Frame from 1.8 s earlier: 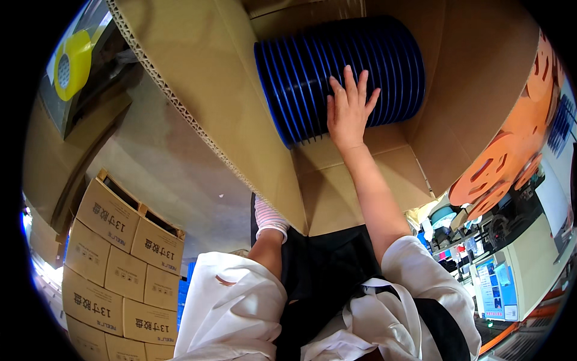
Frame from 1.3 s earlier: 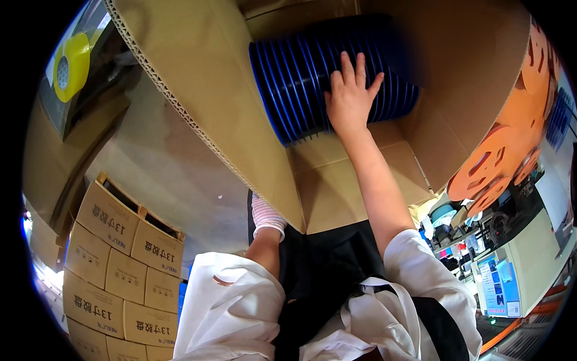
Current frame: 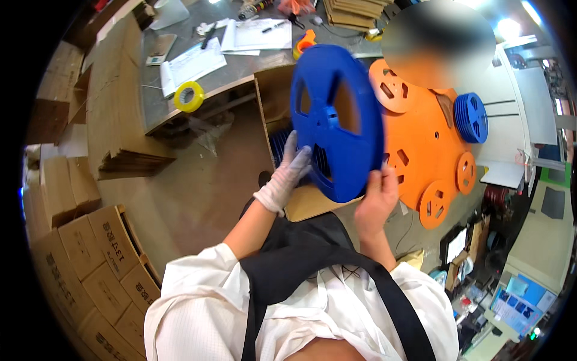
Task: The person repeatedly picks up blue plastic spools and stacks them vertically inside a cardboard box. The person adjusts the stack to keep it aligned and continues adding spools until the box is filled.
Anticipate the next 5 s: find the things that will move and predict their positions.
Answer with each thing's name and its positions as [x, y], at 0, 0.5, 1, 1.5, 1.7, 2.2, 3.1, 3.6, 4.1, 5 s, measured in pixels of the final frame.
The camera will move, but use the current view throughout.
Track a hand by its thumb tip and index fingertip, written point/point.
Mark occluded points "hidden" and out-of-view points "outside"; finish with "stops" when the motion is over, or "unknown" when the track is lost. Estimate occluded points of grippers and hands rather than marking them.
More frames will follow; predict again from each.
blue plastic spool: [334, 120] [346, 183] [287, 162] [250, 159] [255, 161] [289, 191] [298, 208] [290, 205] [289, 202] [295, 179]
row of blue plastic spools: [287, 149] [287, 149] [287, 149] [287, 149] [287, 149] [287, 149] [287, 149] [287, 149] [308, 142] [312, 140]
left hand: [303, 149]/[300, 136] [339, 178]/[368, 169] [273, 154]/[284, 140] [225, 146]/[253, 131] [241, 152]/[273, 143] [293, 189]/[292, 178] [304, 220]/[294, 212] [297, 215]/[295, 209] [298, 212]/[294, 208] [305, 191]/[301, 187]
right hand: [368, 171]/[367, 164] [425, 251]/[432, 244] [405, 243]/[403, 235] [359, 237]/[362, 232] [348, 234]/[351, 228] [334, 232]/[336, 223] [323, 171]/[320, 159] [309, 185]/[304, 167] [300, 167]/[300, 149] [335, 162]/[337, 153]

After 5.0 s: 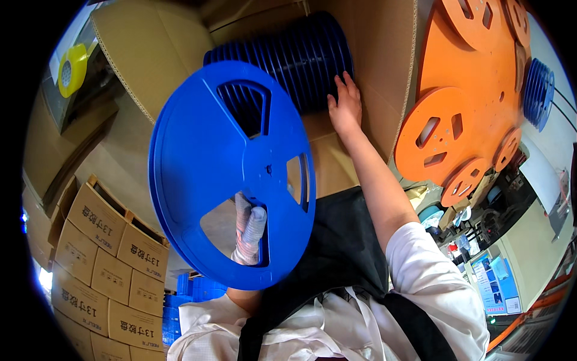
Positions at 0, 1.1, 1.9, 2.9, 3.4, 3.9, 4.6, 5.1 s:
blue plastic spool: [243, 172] [275, 61] hidden hidden hidden hidden hidden hidden
blue plastic spool: [339, 56] [370, 96] [462, 110] [373, 87] [363, 89] [355, 81] [261, 68] hidden
row of blue plastic spools: [279, 68] [279, 68] [279, 72] [264, 78] [261, 80] [262, 82] [279, 74] [275, 75]
left hand: [259, 210]/[258, 180] [284, 79]/[280, 64] [301, 104]/[293, 94] [262, 105]/[255, 82] [250, 105]/[246, 85] [275, 107]/[274, 91] [298, 155]/[293, 136] [250, 217]/[233, 208]
right hand: [332, 94]/[337, 77] [383, 151]/[394, 135] [465, 227]/[483, 217] [438, 192]/[446, 172] [423, 185]/[437, 171] [417, 175]/[429, 157] [290, 125]/[289, 100] [273, 93]/[273, 66]

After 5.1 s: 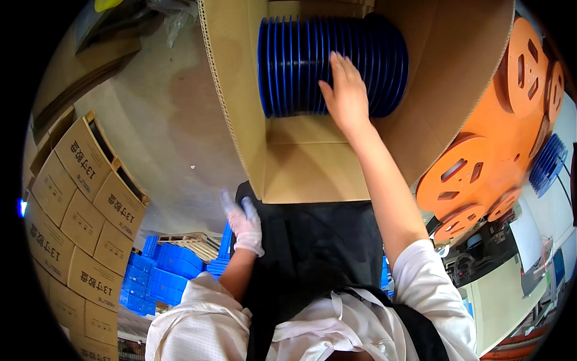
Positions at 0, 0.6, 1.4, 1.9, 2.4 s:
left hand: [253, 201]/[237, 188] [273, 182]/[269, 173] [277, 188]/[270, 177] [272, 184]/[267, 175] [265, 184]/[262, 178]
right hand: [322, 84]/[333, 57] [312, 118]/[313, 91] [310, 67]/[316, 60] [310, 78]/[316, 66] [358, 56]/[382, 37]

